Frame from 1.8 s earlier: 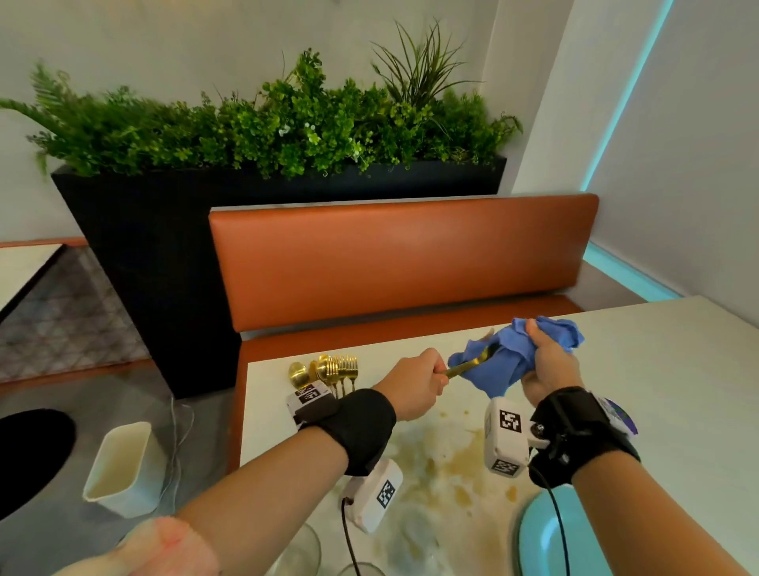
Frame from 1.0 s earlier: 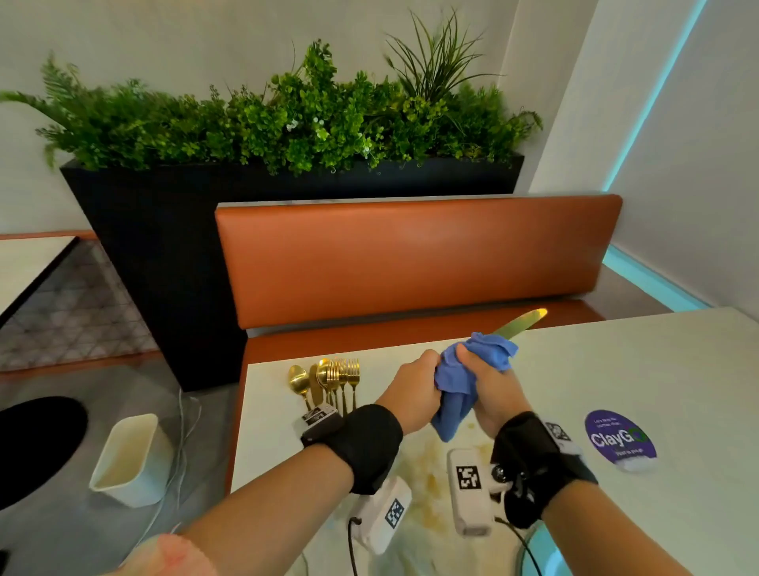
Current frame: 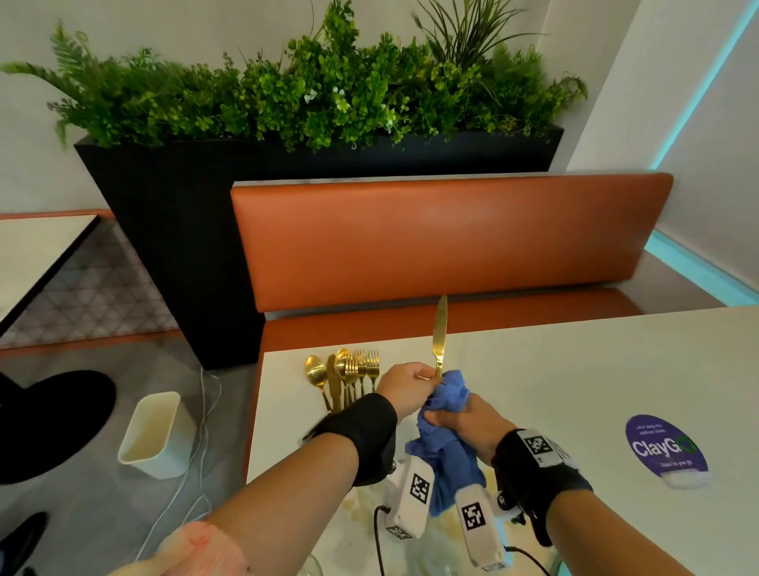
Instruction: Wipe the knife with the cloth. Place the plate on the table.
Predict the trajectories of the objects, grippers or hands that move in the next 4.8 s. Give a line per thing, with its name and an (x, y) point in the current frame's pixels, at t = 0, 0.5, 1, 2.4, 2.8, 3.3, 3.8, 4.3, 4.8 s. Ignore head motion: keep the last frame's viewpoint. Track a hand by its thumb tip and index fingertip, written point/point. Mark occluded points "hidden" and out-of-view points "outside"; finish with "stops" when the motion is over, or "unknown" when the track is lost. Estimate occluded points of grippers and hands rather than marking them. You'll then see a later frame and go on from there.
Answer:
blue cloth: (446, 445) (456, 459) (483, 449) (509, 361) (508, 387) (493, 363) (463, 367) (460, 368) (448, 372)
gold knife: (439, 350) (359, 387) hidden hidden hidden hidden hidden hidden hidden
left hand: (427, 380)/(434, 376) (367, 380)/(357, 393) (355, 407)/(343, 413) (488, 359)/(487, 340) (509, 349)/(485, 320) (438, 330)/(445, 328) (426, 377)/(425, 383) (432, 357)/(439, 338) (440, 381)/(440, 361)
right hand: (426, 418)/(425, 412) (432, 440)/(437, 442) (455, 423)/(462, 427) (524, 389)/(516, 379) (518, 352)/(524, 354) (517, 323)/(521, 322) (503, 387)/(506, 388) (477, 362)/(482, 334) (475, 379)/(474, 360)

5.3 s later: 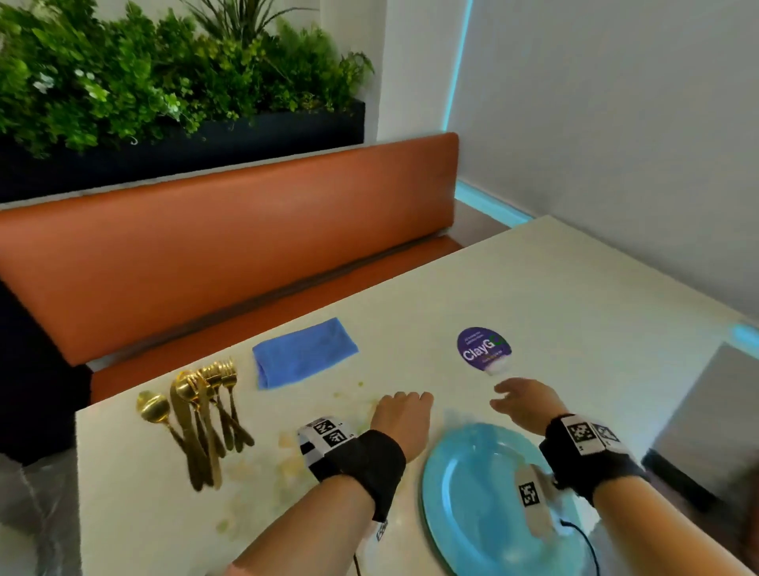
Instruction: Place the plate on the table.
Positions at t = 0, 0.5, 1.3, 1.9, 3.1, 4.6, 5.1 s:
turquoise plate: (504, 505) (509, 516) (573, 400) (614, 373) (646, 353) (659, 369) (659, 369)
turquoise plate: hidden hidden (480, 471) (431, 370) (454, 363) (495, 441) (486, 438)
turquoise plate: hidden hidden (489, 484) (435, 433) (460, 423) (387, 362) (423, 358)
left hand: (418, 414)/(422, 398) (439, 482)/(427, 441) (504, 360)/(489, 369) (429, 329)/(420, 334) (479, 316)/(469, 323) (379, 349)/(371, 361) (407, 333)/(405, 346)
right hand: (491, 401)/(494, 390) (550, 506)/(560, 496) (603, 411)/(612, 402) (641, 405)/(636, 408) (652, 368)/(672, 368) (578, 491)/(584, 508) (562, 405)/(553, 421)

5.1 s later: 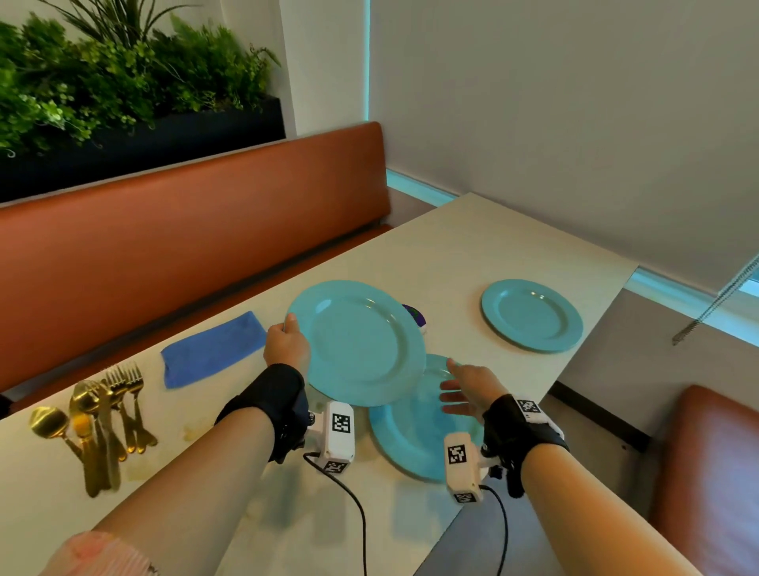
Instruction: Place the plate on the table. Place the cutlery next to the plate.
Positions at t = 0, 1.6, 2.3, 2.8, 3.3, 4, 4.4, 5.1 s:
bunch of gold cutlery: (97, 425) (97, 425) (97, 425) (113, 412) (120, 407) (203, 322) (309, 310) (423, 273)
turquoise plate: (356, 342) (371, 280) stops
left hand: (288, 311)/(296, 325) (193, 340)/(181, 348) (120, 429)/(92, 447) (104, 430)/(97, 441) (105, 422)/(100, 437) (204, 328)/(211, 334) (317, 316)/(329, 325) (433, 276)/(439, 282)
right hand: (446, 360)/(441, 377) (360, 287)/(356, 287) (143, 417)/(160, 407) (124, 401)/(139, 401) (138, 418)/(154, 406) (201, 335)/(206, 335) (309, 337)/(316, 335) (432, 292)/(436, 289)

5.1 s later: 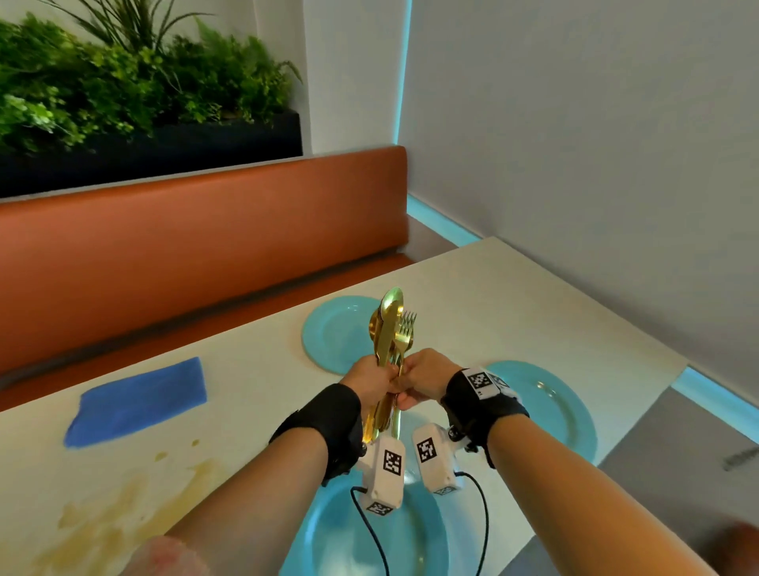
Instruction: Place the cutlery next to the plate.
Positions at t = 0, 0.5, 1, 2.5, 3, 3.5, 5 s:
bunch of gold cutlery: (389, 356) (423, 346) (386, 357) (374, 394) (281, 408) (176, 363) (200, 360)
gold fork: hidden hidden (462, 399) hidden (480, 427) stops
gold fork: hidden hidden hidden hidden (303, 435) (280, 395) (276, 327)
left hand: (398, 366)/(406, 373) (429, 360)/(435, 362) (393, 360)/(399, 365) (381, 402)/(387, 402) (290, 417)/(297, 424) (189, 367)/(194, 372) (219, 360)/(220, 367)
right hand: (391, 389)/(394, 388) (429, 371)/(433, 373) (480, 409)/(468, 410) (431, 412)/(422, 403) (319, 419)/(313, 421) (296, 360)/(298, 362) (207, 351)/(218, 362)

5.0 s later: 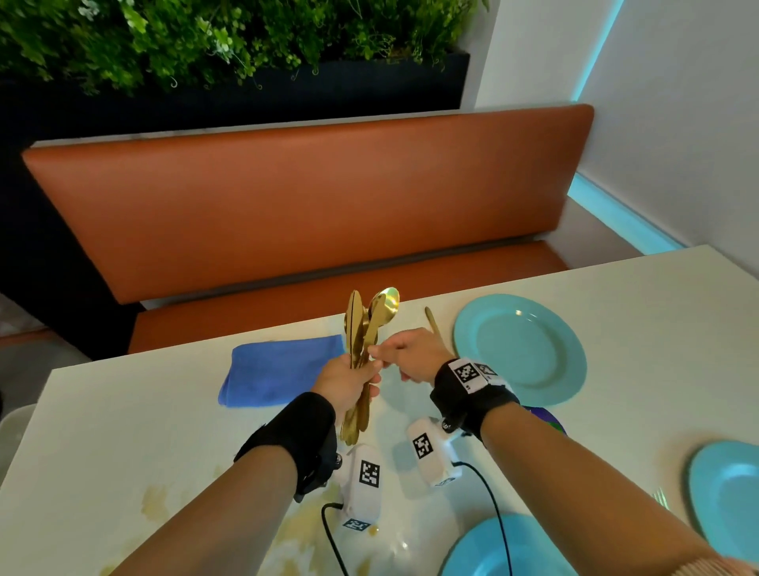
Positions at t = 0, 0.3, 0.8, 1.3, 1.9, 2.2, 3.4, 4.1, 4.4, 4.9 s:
bunch of gold cutlery: (362, 354) (374, 369) (372, 373) (369, 367) (315, 333) (313, 333) (390, 369) (459, 303) (464, 295) (468, 302)
gold knife: hidden hidden hidden hidden (422, 332) (413, 328) hidden (457, 351) stops
gold spoon: hidden hidden hidden hidden hidden hidden (427, 377) (599, 325) (588, 325) (571, 313)
left hand: (378, 356)/(378, 365) (390, 373)/(389, 383) (391, 378)/(384, 394) (369, 366)/(382, 380) (317, 341)/(322, 347) (312, 343)/(317, 349) (390, 381)/(394, 396) (466, 310)/(470, 319) (461, 300)/(478, 305) (468, 310)/(475, 313)
right hand: (369, 344)/(378, 359) (379, 359)/(381, 363) (380, 369)/(366, 373) (391, 366)/(383, 363) (438, 349)/(441, 352) (426, 346)/(425, 351) (414, 379)/(408, 370) (592, 330)/(595, 332) (582, 330)/(597, 334) (567, 316)/(586, 322)

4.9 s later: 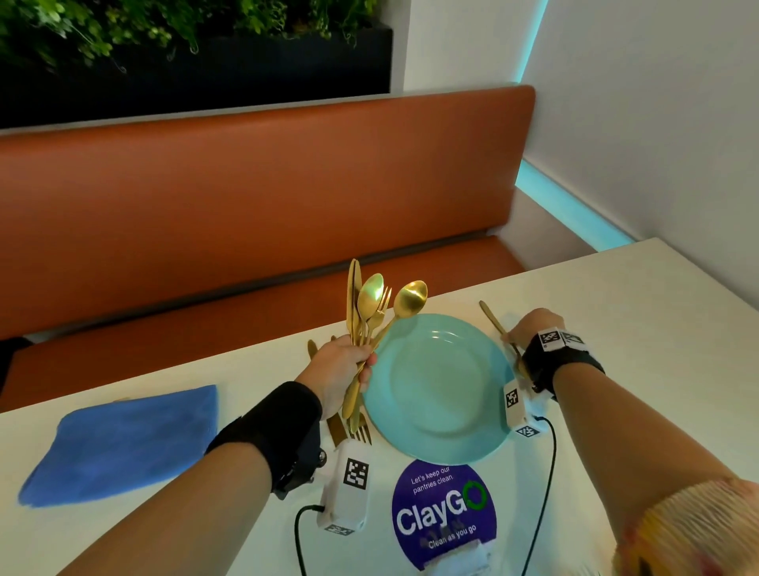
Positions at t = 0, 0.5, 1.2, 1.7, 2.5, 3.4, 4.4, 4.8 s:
bunch of gold cutlery: (365, 336) (399, 334) (537, 499) (621, 444) (623, 459) (539, 555) outside (481, 546)
gold spoon: (503, 334) (510, 342) (521, 353) stops
gold spoon: hidden (437, 341) outside outside outside outside stops
gold knife: hidden hidden hidden hidden hidden hidden (635, 515) outside
left hand: (366, 347)/(374, 351) (403, 354)/(413, 353) (541, 514)/(568, 540) (623, 460)/(647, 471) (612, 485)/(640, 488) outside/(517, 555) outside outside/(493, 569)
right hand: (500, 336)/(520, 343) (433, 328)/(438, 352) outside outside outside outside (630, 522)/(618, 546) outside

